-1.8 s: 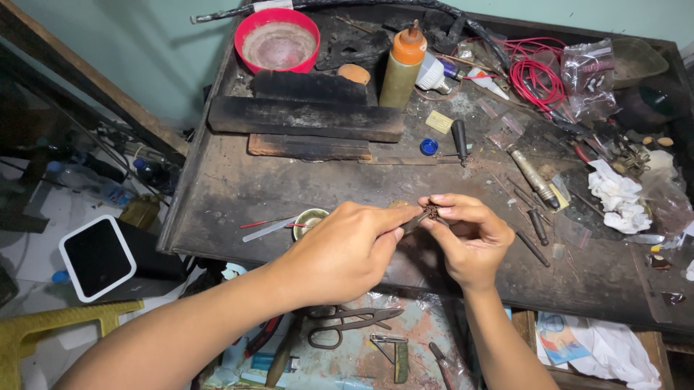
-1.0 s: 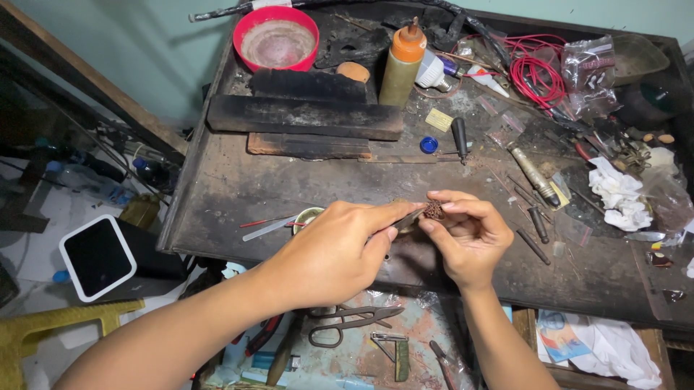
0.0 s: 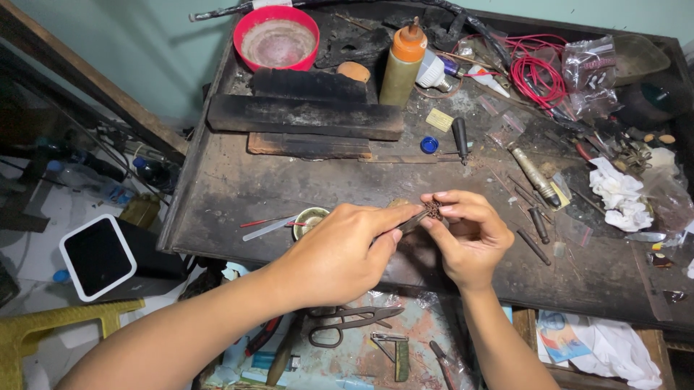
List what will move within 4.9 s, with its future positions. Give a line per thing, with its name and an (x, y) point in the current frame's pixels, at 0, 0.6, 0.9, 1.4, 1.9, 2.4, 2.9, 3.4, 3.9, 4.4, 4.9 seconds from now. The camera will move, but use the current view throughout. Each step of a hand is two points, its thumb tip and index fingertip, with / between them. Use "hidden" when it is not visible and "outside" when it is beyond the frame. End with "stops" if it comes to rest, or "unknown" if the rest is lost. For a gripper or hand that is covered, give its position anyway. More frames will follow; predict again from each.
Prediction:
red-handled pliers: (407, 225) (406, 226) (406, 225) (406, 226) (402, 229) (386, 219) (373, 230) (371, 231) (382, 244) (398, 255) (395, 254)
small ornate copper jewelry piece: (432, 209) (431, 209) (429, 210) (428, 211) (427, 211) (427, 218) (411, 231) (409, 232) (420, 217) (421, 210) (418, 206)
left hand: (392, 231)/(421, 207) (392, 231)/(421, 207) (390, 230)/(418, 209) (387, 226)/(424, 217) (381, 236)/(424, 220) (418, 228)/(415, 215) (397, 232)/(402, 224) (397, 234)/(399, 228) (388, 245)/(396, 204) (400, 256)/(411, 215) (398, 250)/(412, 213)
right hand: (426, 219)/(444, 215) (425, 218)/(442, 218) (424, 217)/(441, 219) (423, 221)/(440, 220) (425, 222)/(442, 214) (424, 226)/(444, 217) (404, 244)/(423, 234) (405, 244)/(421, 234) (427, 227)/(432, 215) (426, 220)/(431, 207) (424, 216)/(426, 205)

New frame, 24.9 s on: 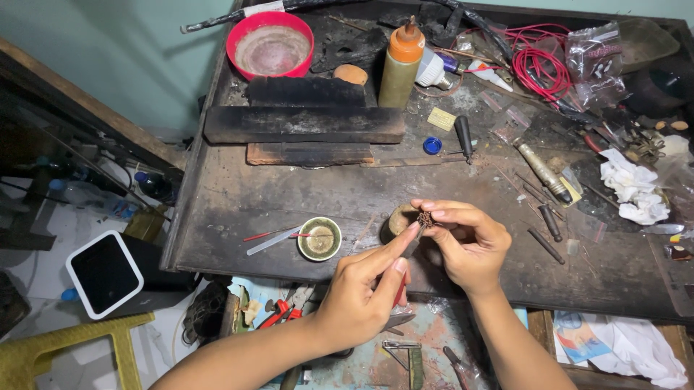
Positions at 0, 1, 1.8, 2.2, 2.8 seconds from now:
red-handled pliers: (402, 264) (401, 264) (403, 265) (403, 265) (385, 261)
left hand: (402, 263)/(420, 228) (400, 262)/(416, 227) (402, 264)/(419, 229) (402, 264)/(420, 228) (399, 260)/(408, 217)

